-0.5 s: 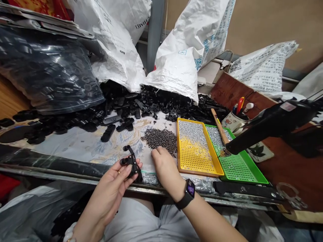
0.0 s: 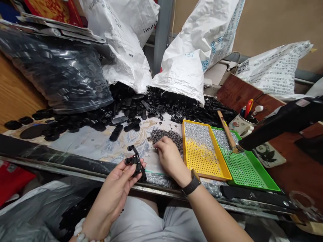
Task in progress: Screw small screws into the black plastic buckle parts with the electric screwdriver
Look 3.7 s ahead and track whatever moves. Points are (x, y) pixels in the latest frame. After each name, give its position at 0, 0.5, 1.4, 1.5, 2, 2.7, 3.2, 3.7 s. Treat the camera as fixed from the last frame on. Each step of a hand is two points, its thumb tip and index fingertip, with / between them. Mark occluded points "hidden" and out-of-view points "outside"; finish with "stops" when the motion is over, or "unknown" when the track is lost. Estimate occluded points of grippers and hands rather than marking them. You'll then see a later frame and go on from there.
black plastic buckle part: (136, 162) (136, 162) (144, 162) (144, 162) (147, 165) (149, 168) (136, 147) (136, 147)
left hand: (139, 163)/(139, 158) (138, 162)/(139, 158) (147, 164)/(148, 159) (149, 164)/(149, 159) (151, 166)/(151, 161) (154, 172)/(152, 165) (127, 138)/(128, 135) (114, 137)/(119, 134)
right hand: (159, 147)/(153, 149) (162, 147)/(154, 149) (154, 155)/(150, 156) (155, 155)/(151, 157) (157, 160)/(153, 163) (157, 166)/(155, 169) (183, 182)/(176, 174) (254, 188)/(257, 180)

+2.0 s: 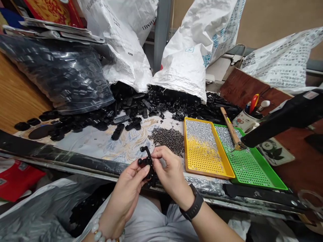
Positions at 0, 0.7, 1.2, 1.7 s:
black plastic buckle part: (148, 163) (150, 166) (138, 146) (138, 146)
left hand: (151, 165)/(151, 159) (154, 171)/(152, 164) (128, 137)/(129, 134) (114, 136)/(120, 134)
right hand: (156, 159)/(152, 162) (157, 165)/(155, 168) (182, 181)/(175, 172) (258, 187)/(262, 178)

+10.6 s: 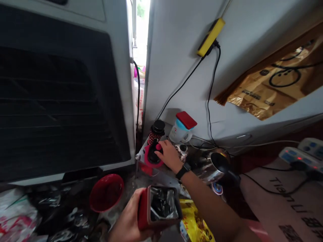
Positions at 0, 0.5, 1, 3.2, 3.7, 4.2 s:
red tea tin with foil lining: (159, 207) (139, 210) (141, 210) (140, 220) (141, 212) hidden
pink and black teapot lid: (154, 153) (154, 151) (159, 142) (136, 169) (128, 167) hidden
left hand: (151, 227)/(149, 189) (129, 233)/(132, 192) (128, 237)/(132, 186) (131, 210)/(141, 195) (132, 233)/(128, 187) unknown
right hand: (158, 151)/(160, 145) (154, 164)/(152, 160) (165, 142)/(164, 140) unknown

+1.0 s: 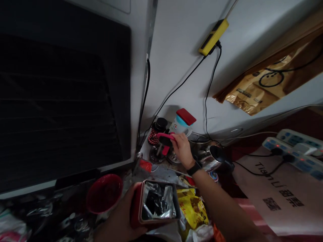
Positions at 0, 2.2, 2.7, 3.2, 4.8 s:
red tea tin with foil lining: (155, 204) (157, 213) (157, 205) hidden (154, 206)
pink and black teapot lid: (166, 139) (145, 167) (137, 165) hidden (140, 168)
left hand: (147, 229)/(143, 183) (147, 205)/(152, 190) (150, 225)/(142, 184) unknown

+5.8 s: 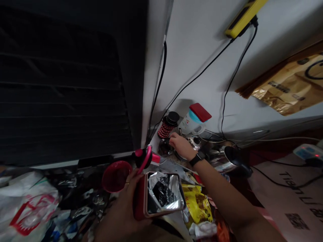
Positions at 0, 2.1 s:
red tea tin with foil lining: (159, 196) (147, 198)
pink and black teapot lid: (143, 159) (134, 164)
red rectangular tin lid: (200, 112) (172, 182)
left hand: (147, 213)/(143, 175) (137, 217)/(132, 176)
right hand: (170, 143)/(169, 145) (179, 199)/(171, 164)

